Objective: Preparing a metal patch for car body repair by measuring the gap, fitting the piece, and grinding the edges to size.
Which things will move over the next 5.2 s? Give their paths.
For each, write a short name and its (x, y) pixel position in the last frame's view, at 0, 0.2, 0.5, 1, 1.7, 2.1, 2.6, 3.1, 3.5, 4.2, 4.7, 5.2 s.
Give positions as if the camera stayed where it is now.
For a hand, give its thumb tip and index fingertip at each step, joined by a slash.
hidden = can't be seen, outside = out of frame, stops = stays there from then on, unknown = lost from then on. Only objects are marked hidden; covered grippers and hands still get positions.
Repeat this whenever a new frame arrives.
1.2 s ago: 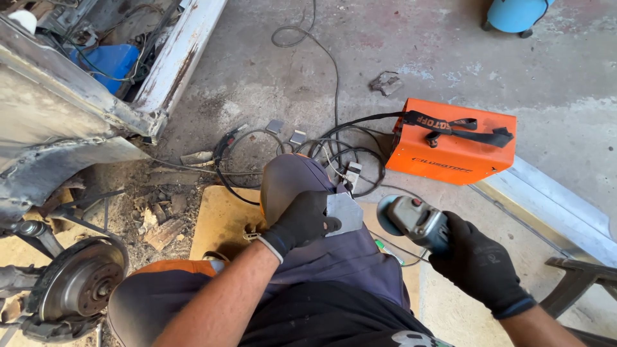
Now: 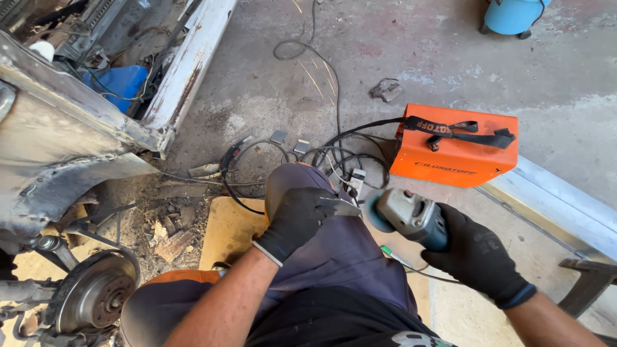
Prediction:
small gray sheet metal patch: (340, 207) (340, 205) (341, 200) (343, 201) (330, 217) (336, 216) (333, 190) (333, 188) (335, 190) (336, 198) (330, 198) (335, 193)
blue and silver angle grinder: (414, 218) (422, 222) (421, 211) (418, 216) (420, 216) (416, 214) (404, 219) (404, 209) (404, 206) (423, 208) (403, 219) (423, 210)
left hand: (334, 211)/(341, 200) (328, 209)/(339, 201) (330, 207)/(341, 201) (330, 204)/(345, 200) (319, 222)/(317, 192) (332, 208)/(327, 204) (324, 187)/(324, 184) (321, 185)/(321, 177) (325, 186)/(324, 186) (321, 197)/(327, 193) (322, 192)/(332, 188) (326, 197)/(325, 187)
right hand: (428, 258)/(433, 206) (439, 262)/(442, 213) (433, 252)/(443, 204) (433, 257)/(439, 204) (433, 257)/(443, 205) (430, 257)/(440, 205) (421, 258)/(428, 207) (418, 250)/(428, 202) (418, 245)/(431, 197) (431, 250)/(441, 208) (422, 260)/(425, 206) (432, 252)/(441, 208)

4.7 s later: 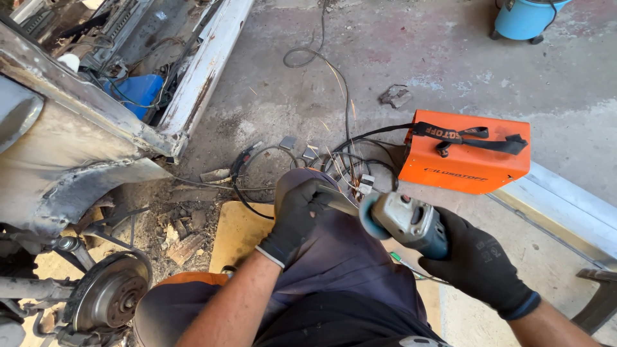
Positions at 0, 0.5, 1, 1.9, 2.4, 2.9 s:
small gray sheet metal patch: (335, 200) (340, 196) (343, 212) (342, 202) (325, 215) (318, 219)
blue and silver angle grinder: (409, 223) (428, 214) (431, 208) (423, 220) (423, 221) (486, 148)
left hand: (327, 195)/(337, 191) (332, 200)/(330, 190) (339, 225)/(353, 208) (334, 202)/(343, 195) (323, 215)/(317, 196) (388, 252)/(388, 228)
right hand: (428, 264)/(431, 210) (438, 256)/(447, 212) (437, 251)/(452, 207) (436, 263)/(441, 211) (436, 261)/(440, 210) (475, 167)/(458, 151)

